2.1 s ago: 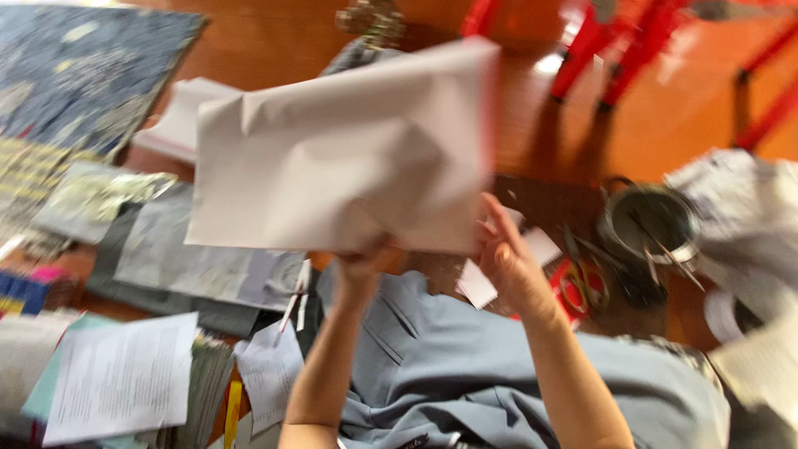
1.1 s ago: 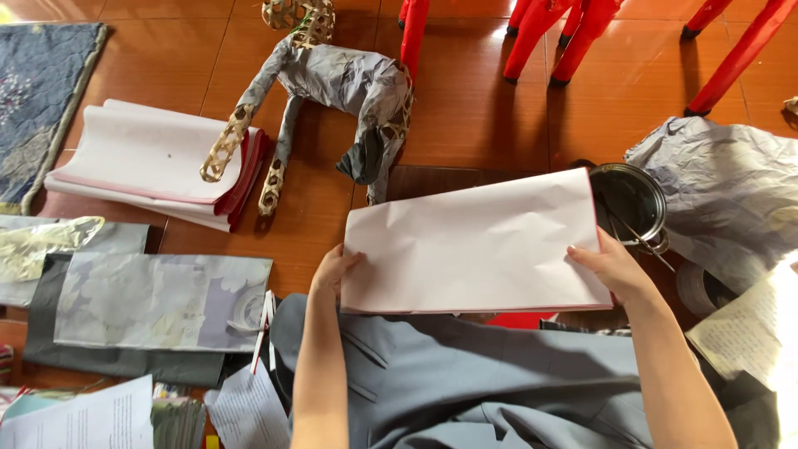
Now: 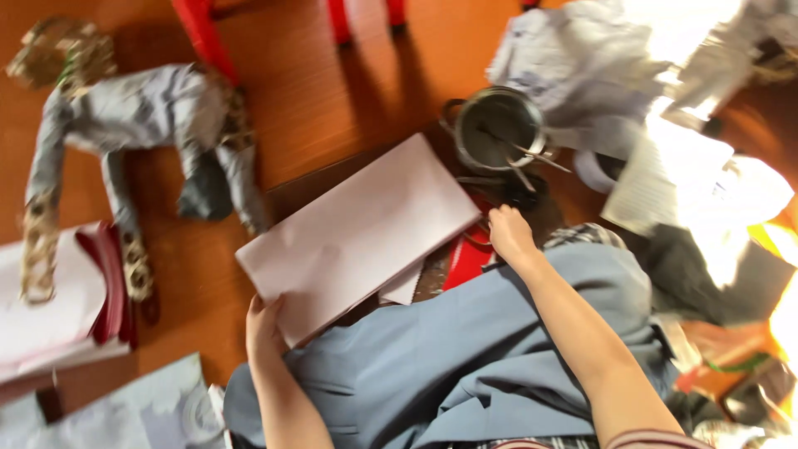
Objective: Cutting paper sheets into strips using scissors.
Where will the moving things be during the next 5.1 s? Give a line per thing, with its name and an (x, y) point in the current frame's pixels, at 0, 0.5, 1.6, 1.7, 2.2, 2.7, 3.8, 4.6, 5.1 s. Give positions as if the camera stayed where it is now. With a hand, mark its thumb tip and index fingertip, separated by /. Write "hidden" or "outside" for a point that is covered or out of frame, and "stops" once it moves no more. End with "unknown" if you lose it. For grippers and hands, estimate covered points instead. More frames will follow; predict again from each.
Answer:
folded stack of pale pink paper sheets: (358, 237) (373, 224) (375, 212) (375, 213) (375, 213) (373, 218) (386, 229) stops
black-handled scissors: (519, 196) (526, 186) (359, 358) (356, 352) (346, 339) (345, 344) (339, 324) (327, 307) (316, 292)
left hand: (287, 294)/(265, 288) (304, 296)/(286, 284) (326, 300)/(308, 297) (325, 297)/(306, 296) (330, 300)/(308, 294) (311, 291)/(289, 290) (319, 296)/(281, 281) stops
right hand: (492, 225)/(495, 226) (506, 217)/(514, 205) (347, 352)/(358, 366) (342, 346)/(354, 359) (328, 339)/(345, 342) (334, 355)/(349, 358) (320, 327)/(339, 335) (310, 317)/(326, 320) (298, 295)/(313, 296)

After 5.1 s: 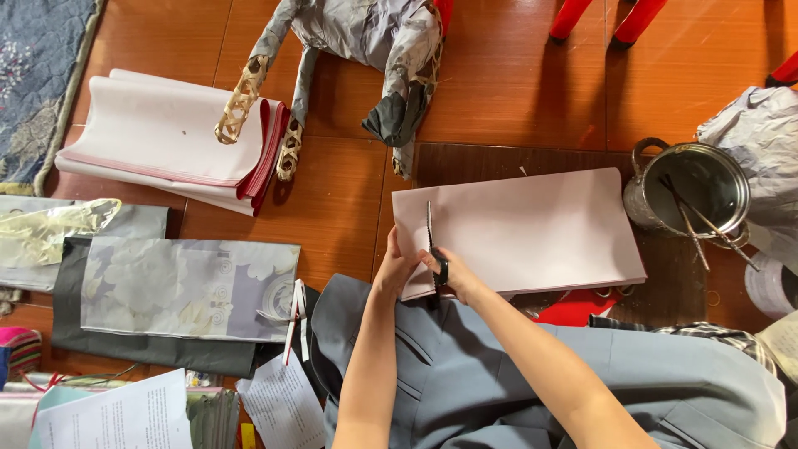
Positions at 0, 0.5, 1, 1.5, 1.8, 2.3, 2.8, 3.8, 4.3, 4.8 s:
black-handled scissors: (434, 252) (433, 234) (429, 228) (426, 222) (427, 217) (428, 216) (428, 223) (503, 285) (495, 299) (507, 352)
folded pale pink paper strip: hidden hidden hidden hidden hidden hidden (398, 232) (361, 234) stops
left hand: (426, 255)/(399, 222) (424, 251)/(400, 220) (422, 247)/(399, 216) (422, 249)/(398, 215) (422, 247)/(397, 215) (422, 249)/(398, 219) (411, 242)/(383, 213) (430, 268)/(419, 263) (453, 269)/(441, 267) (460, 280)/(439, 264)
right hand: (419, 246)/(424, 254) (411, 237)/(421, 220) (409, 230)/(418, 210) (407, 225)/(426, 202) (404, 219)/(421, 198) (408, 218)/(427, 199) (410, 223)/(424, 197) (487, 300)/(497, 277) (481, 312)/(488, 291) (510, 347)/(502, 334)

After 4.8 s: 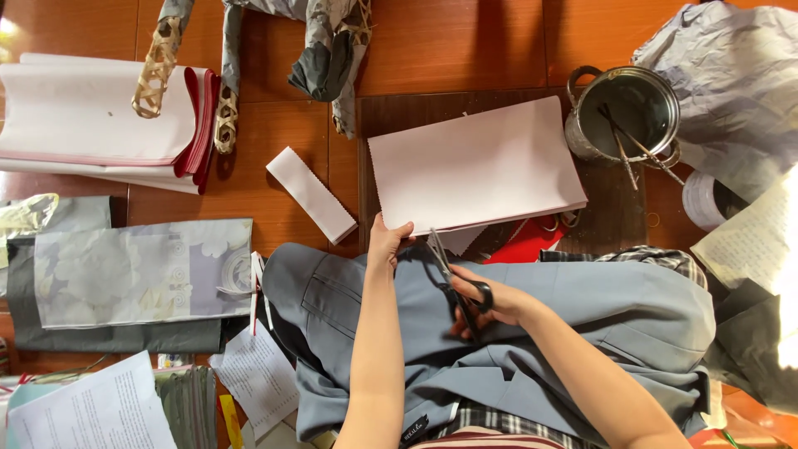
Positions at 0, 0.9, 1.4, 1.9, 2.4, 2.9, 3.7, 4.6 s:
black-handled scissors: (453, 283) (426, 256) (426, 250) (422, 235) (413, 216) (408, 200) (410, 189) (410, 179)
left hand: (412, 226)/(391, 214) (410, 226)/(393, 213) (405, 211)/(374, 190) (401, 207)/(368, 187) (400, 211)/(371, 185) (400, 213)/(371, 184) (399, 210)/(372, 180) (392, 208)/(370, 177)
right hand: (451, 277)/(450, 269) (415, 252)/(421, 238) (408, 253)/(417, 233) (398, 239)/(409, 219) (385, 221)/(400, 197) (379, 200)/(397, 182) (385, 189)/(398, 165) (396, 177)/(399, 161)

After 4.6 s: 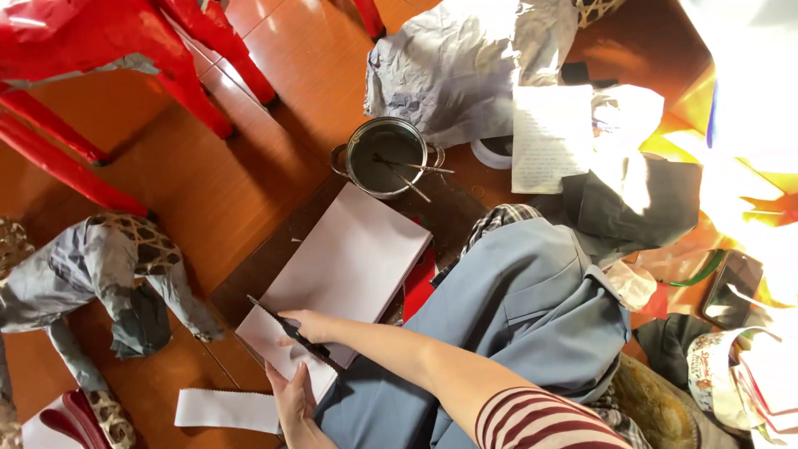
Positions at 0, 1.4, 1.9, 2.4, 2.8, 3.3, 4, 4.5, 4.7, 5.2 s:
folded stack of pale pink paper sheets: (343, 277) (345, 274) (345, 274) (345, 274) (345, 274) (343, 271) (330, 267) stops
black-handled scissors: (292, 331) (392, 266) (398, 275) (394, 273) (394, 272) (393, 272) (386, 265) (393, 270) (390, 269) (389, 334)
right hand: (275, 345)/(273, 324) (388, 288)/(376, 257) (394, 292)/(383, 262) (400, 297)/(390, 258) (398, 296)/(388, 257) (398, 295)/(397, 271) (390, 289)/(381, 253) (396, 293)/(388, 262) (395, 293)/(388, 266) (390, 364)/(373, 327)

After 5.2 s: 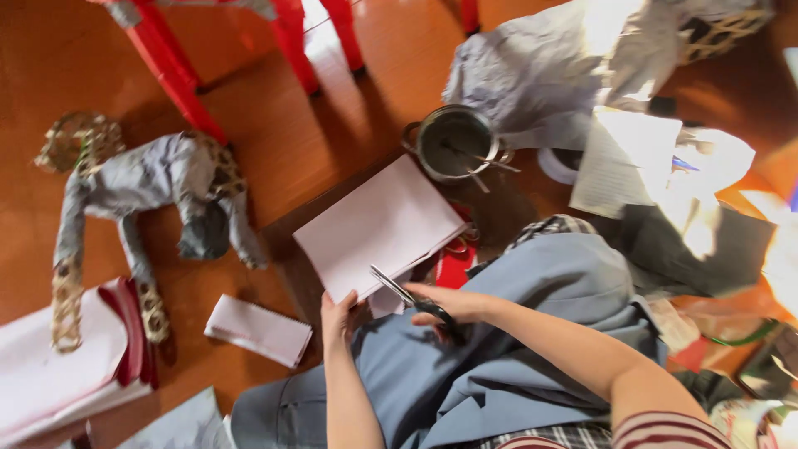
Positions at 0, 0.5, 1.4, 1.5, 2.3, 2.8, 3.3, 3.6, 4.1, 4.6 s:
folded stack of pale pink paper sheets: (379, 229) (377, 227) (374, 233) (380, 233) (375, 245) (378, 246) (382, 241) stops
black-handled scissors: (418, 303) (388, 325) (376, 317) (369, 307) (363, 308) (353, 295) (351, 283) (349, 281) (341, 271) (333, 268)
left hand: (355, 290)/(336, 284) (359, 294)/(339, 289) (359, 298)/(341, 290) (361, 299)/(344, 291) (351, 288)/(315, 279) (350, 290)/(318, 279) (347, 295)/(313, 278) (341, 288)/(318, 270) (341, 294)/(310, 282) (341, 296)/(312, 283)
right hand: (413, 328)/(403, 294) (376, 330)/(382, 315) (362, 326)/(367, 306) (355, 315)/(362, 299) (345, 322)/(352, 295) (328, 310)/(338, 283) (335, 287)/(335, 266) (332, 286)/(333, 278) (325, 279)/(330, 262) (316, 274)/(324, 249)

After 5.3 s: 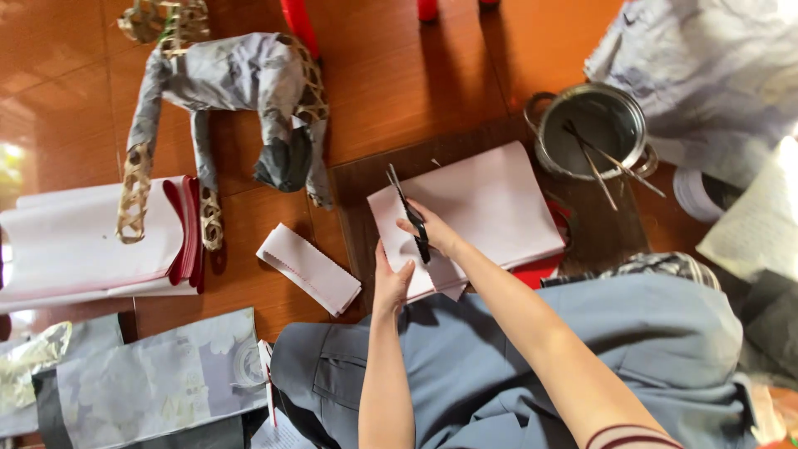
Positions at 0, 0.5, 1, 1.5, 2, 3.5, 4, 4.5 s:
folded stack of pale pink paper sheets: (465, 220) (483, 217) (483, 217) (472, 219) (470, 216) (436, 203) (439, 202) (441, 212)
black-handled scissors: (411, 217) (410, 219) (479, 232) (481, 237) (476, 235) (438, 295) (439, 294) (433, 282)
folded pale pink paper strip: hidden (380, 232) (338, 253) (290, 276) stops
left hand: (412, 262)/(379, 238) (395, 257)/(359, 238) unknown
right hand: (392, 220)/(404, 197) (391, 235)/(404, 201) (462, 255)/(480, 235) (467, 255)/(482, 240) (460, 257)/(475, 229) (426, 302)/(431, 274) (426, 301)/(432, 272) (419, 293)/(425, 265)

